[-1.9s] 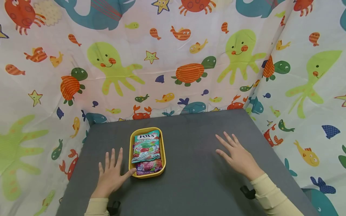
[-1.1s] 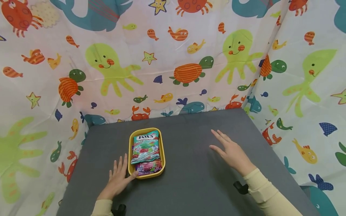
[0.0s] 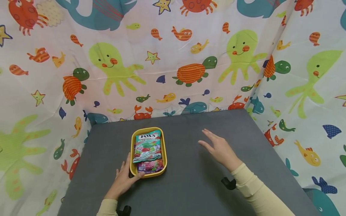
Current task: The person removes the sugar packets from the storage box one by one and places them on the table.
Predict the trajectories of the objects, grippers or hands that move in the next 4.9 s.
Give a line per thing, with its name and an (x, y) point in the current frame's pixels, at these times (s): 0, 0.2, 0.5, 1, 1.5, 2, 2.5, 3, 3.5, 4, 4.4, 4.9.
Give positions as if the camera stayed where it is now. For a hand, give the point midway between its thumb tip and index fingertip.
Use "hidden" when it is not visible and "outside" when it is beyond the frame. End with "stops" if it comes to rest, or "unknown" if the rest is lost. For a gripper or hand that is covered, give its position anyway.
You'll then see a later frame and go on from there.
right hand: (201, 137) (200, 136) (194, 137) (185, 136) (178, 136) (171, 138) (165, 140) (160, 141) (156, 142) (154, 144) (153, 152) (152, 149)

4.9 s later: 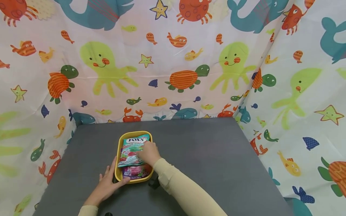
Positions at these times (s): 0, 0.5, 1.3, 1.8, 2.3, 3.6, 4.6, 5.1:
teal Fox's candy packet: (134, 151) (133, 152) (134, 152) (137, 149) (145, 141) (168, 135) (170, 144) (170, 147)
right hand: (141, 153) (143, 147) (144, 147) (148, 142) (156, 134) (178, 131) (179, 139) (180, 142)

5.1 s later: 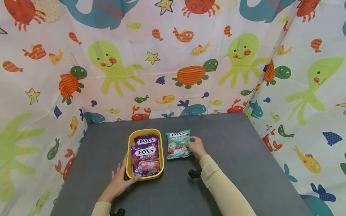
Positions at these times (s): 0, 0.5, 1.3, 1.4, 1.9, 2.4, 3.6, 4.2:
right hand: (188, 139) (189, 142) (181, 134) (180, 134) (173, 133) (164, 135) (151, 154) (149, 157)

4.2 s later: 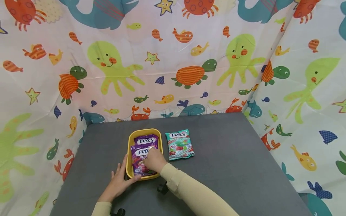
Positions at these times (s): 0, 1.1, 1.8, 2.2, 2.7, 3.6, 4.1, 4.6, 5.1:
purple Fox's berries candy packet: (145, 160) (144, 159) (144, 158) (144, 157) (146, 153) (154, 148) (160, 144) (169, 141) (177, 139)
right hand: (149, 157) (151, 151) (148, 152) (149, 151) (153, 145) (160, 139) (167, 135) (177, 132) (183, 130)

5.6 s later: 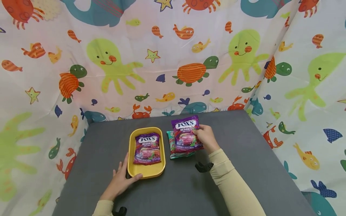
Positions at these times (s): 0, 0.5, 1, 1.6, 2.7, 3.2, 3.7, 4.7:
purple Fox's berries candy packet: (187, 134) (197, 134) (203, 135) (208, 137) (206, 141) stops
right hand: (195, 127) (204, 128) (210, 130) (215, 131) (215, 136) (213, 127) (199, 122) (172, 127)

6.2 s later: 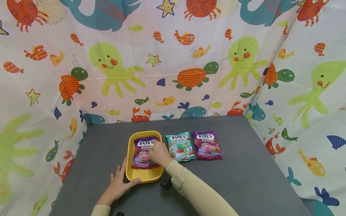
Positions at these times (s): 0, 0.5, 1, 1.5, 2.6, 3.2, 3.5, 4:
purple Fox's berries candy packet: (146, 152) (146, 153) (144, 155) (143, 156) (143, 157) (145, 151) (148, 149) (153, 148)
right hand: (152, 144) (151, 149) (151, 150) (147, 154) (151, 152) (153, 144) (157, 142) (163, 141)

